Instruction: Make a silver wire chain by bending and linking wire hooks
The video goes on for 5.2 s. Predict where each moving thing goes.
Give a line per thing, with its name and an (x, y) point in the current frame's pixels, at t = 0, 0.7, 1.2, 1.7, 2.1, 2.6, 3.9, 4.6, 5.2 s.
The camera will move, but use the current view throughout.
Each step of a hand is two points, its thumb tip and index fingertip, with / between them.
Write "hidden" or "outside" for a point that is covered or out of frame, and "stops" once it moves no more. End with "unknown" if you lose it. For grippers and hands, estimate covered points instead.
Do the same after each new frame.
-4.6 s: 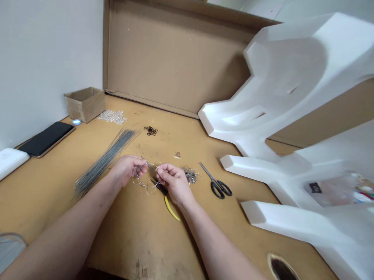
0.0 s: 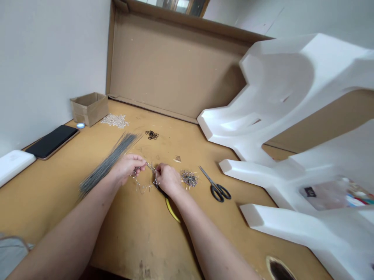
left hand: (147, 162)/(145, 164) (148, 163)/(146, 166) (147, 163)/(145, 165) (148, 163)/(145, 165) (148, 162)/(145, 165) (148, 162)/(145, 164) (147, 162)/(145, 166) (147, 163)/(146, 161) (149, 167)/(151, 169)
right hand: (157, 172)/(153, 174) (160, 170)/(156, 169) (160, 170)/(156, 171) (161, 168)/(156, 164) (161, 166)/(162, 169) stops

